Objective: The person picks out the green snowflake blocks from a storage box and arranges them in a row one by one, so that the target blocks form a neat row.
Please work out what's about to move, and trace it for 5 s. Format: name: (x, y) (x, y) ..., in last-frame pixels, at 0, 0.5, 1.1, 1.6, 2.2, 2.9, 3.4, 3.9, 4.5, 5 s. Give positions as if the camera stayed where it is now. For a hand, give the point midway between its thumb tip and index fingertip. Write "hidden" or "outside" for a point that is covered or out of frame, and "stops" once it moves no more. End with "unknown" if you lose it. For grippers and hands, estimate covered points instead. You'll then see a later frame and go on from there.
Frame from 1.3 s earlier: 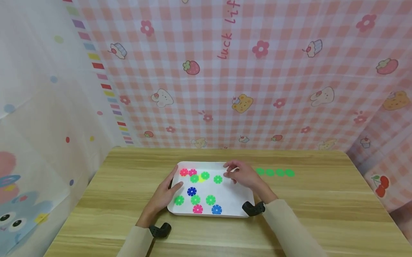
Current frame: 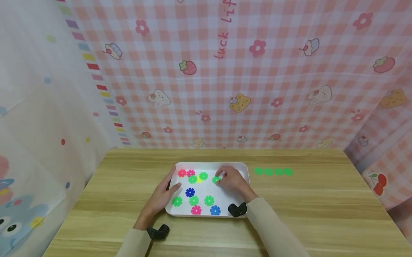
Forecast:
green snowflake block: (216, 180) (217, 181) (218, 179) (226, 172) (247, 165) (288, 163) (302, 168) (298, 170) stops
right hand: (215, 178) (215, 179) (217, 174) (224, 168) (245, 161) (284, 160) (298, 164) (294, 167) stops

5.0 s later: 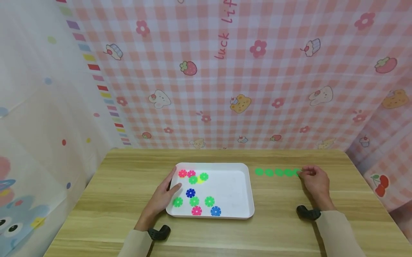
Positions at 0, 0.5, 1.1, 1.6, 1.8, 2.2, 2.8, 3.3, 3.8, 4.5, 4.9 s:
green snowflake block: (209, 201) (209, 201) (209, 201) (209, 201) (209, 201) (209, 201) (209, 201) (211, 201) (213, 198) (229, 184) (246, 176)
right hand: (295, 169) (292, 166) (247, 168) (218, 185) (210, 189) (207, 192) (206, 196) (208, 197) (209, 194) (226, 181) (242, 172)

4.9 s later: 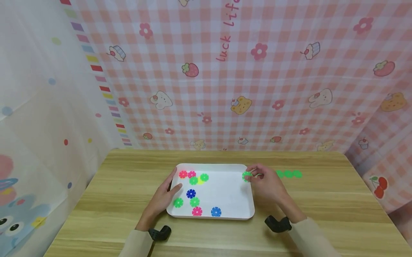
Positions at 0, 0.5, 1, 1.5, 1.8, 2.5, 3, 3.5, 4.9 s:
green snowflake block: (247, 176) (279, 167) (304, 168) (308, 172) stops
right hand: (243, 173) (274, 163) (298, 164) (303, 168) (302, 169) (302, 170) (303, 170) (301, 168) (220, 174)

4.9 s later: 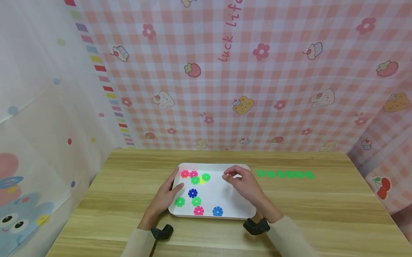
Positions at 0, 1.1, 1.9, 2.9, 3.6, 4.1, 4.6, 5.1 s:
green snowflake block: (196, 201) (196, 201) (198, 199) (221, 181) (250, 170) (280, 168) (308, 167) (323, 171)
right hand: (221, 174) (195, 198) (196, 196) (219, 178) (247, 166) (275, 164) (302, 164) (315, 168)

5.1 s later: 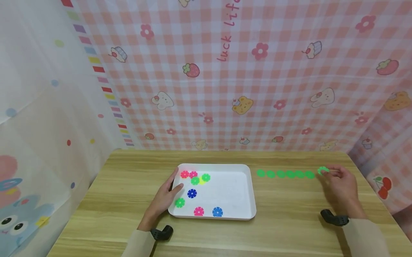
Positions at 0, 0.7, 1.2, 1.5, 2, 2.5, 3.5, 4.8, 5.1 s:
right hand: (316, 168) (315, 171) (316, 171) (316, 172) (306, 166) (246, 169) (182, 195) (182, 201) (183, 200)

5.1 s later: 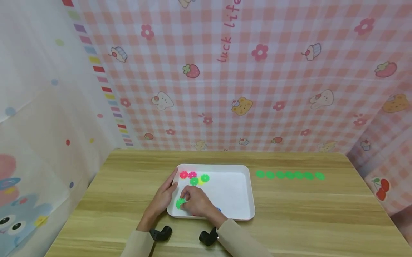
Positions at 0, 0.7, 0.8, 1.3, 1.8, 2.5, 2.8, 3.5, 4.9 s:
green snowflake block: (180, 203) (187, 200) (191, 198) (211, 184) (235, 175) (278, 170) (295, 170) (325, 172) (330, 175)
right hand: (182, 200) (187, 194) (190, 192) (210, 180) (233, 171) (275, 165) (292, 166) (318, 169) (325, 173)

